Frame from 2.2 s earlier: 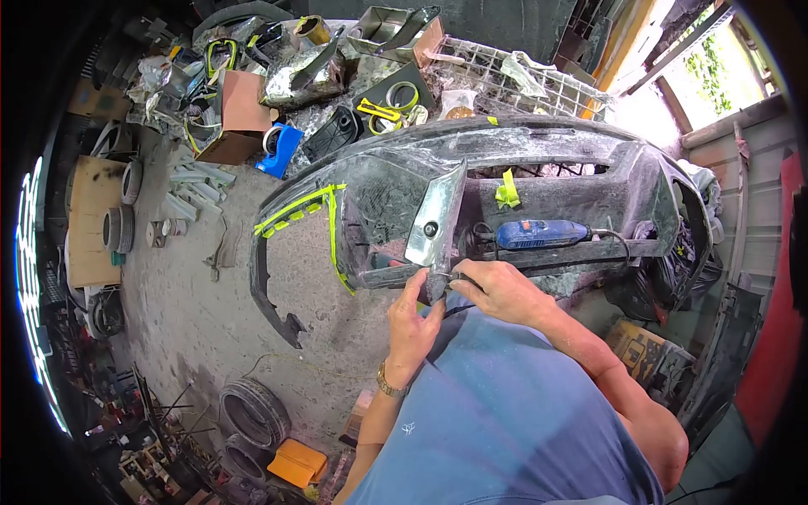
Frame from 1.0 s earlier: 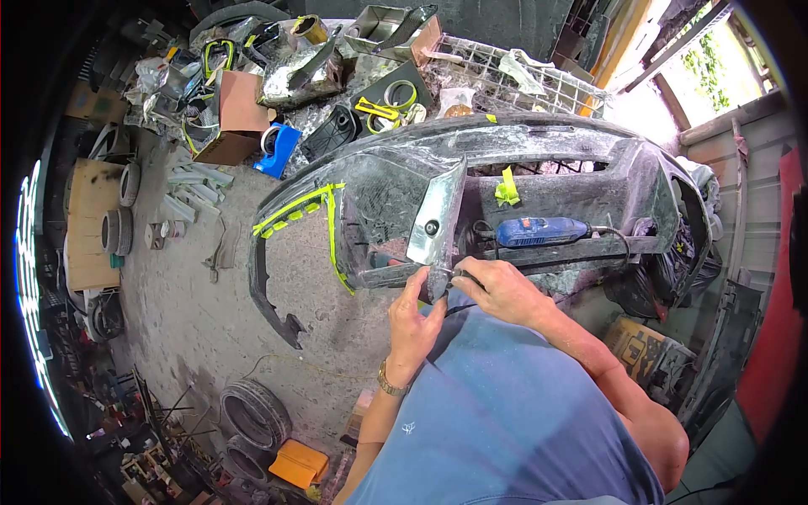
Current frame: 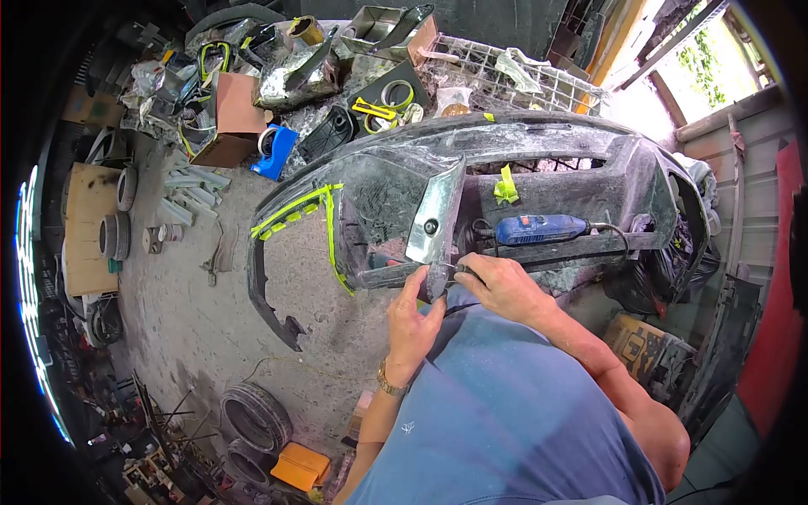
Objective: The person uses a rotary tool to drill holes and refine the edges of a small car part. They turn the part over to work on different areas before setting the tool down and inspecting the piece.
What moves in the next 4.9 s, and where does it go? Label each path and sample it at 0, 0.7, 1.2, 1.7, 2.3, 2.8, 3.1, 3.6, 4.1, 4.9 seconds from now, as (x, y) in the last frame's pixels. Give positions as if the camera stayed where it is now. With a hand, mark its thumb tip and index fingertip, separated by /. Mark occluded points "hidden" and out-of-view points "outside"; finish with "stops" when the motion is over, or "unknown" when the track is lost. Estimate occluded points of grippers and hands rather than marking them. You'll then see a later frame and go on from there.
dark glossy plastic car part: (437, 225) (436, 224) (435, 224) (435, 222) (434, 222) (433, 222) (429, 225) (419, 226) (432, 235) (451, 240)
black flex-shaft rotary tool handpiece: (465, 269) (462, 266) (463, 262) (462, 260) (460, 253) (465, 239) (535, 194) (575, 225) (573, 239) (547, 240)
left hand: (441, 298)/(426, 266) (441, 297)/(428, 267) (440, 297)/(425, 266) (440, 296)/(426, 264) (437, 293)/(424, 264) (434, 292)/(421, 266) (424, 297)/(408, 273) (416, 311)/(423, 297) (425, 320)/(435, 308) (439, 325)/(451, 314)
right hand: (462, 279)/(466, 267) (458, 278)/(462, 268) (457, 275)/(462, 264) (459, 273)/(462, 258) (458, 266)/(462, 253) (460, 249)/(467, 239) (524, 191)/(515, 188) (566, 187)/(560, 190) (559, 203)/(554, 208) (524, 214)/(512, 209)

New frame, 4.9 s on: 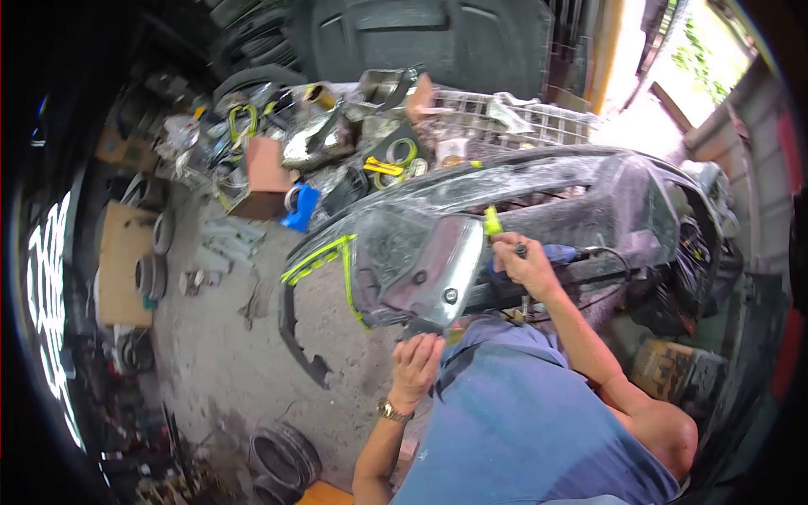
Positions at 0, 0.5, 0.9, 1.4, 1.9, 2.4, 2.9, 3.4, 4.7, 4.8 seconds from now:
dark glossy plastic car part: (438, 275) (440, 277) (453, 270) (457, 260) (417, 254) (444, 269) (435, 263) (393, 266) (286, 297) (288, 293)
black flex-shaft rotary tool handpiece: (523, 268) (502, 265) (512, 262) (523, 248) (591, 240) (520, 265) (553, 224) (482, 182) (391, 195) (398, 183)
left hand: (433, 350)/(440, 339) (431, 349)/(441, 338) (426, 343)/(427, 348) (422, 329)/(395, 307) (393, 306)/(383, 295) (410, 315)/(375, 297) (405, 324)/(387, 302) (389, 330)/(374, 314) (310, 343)/(305, 333) (313, 341)/(308, 329)
right hand: (496, 246)/(489, 244) (481, 246)/(482, 244) (499, 237)/(503, 240) (504, 234)/(507, 227) (572, 244)/(573, 232) (520, 273)/(513, 255) (553, 227)/(553, 213) (493, 184)/(486, 180) (394, 210)/(391, 200) (400, 203)/(396, 190)

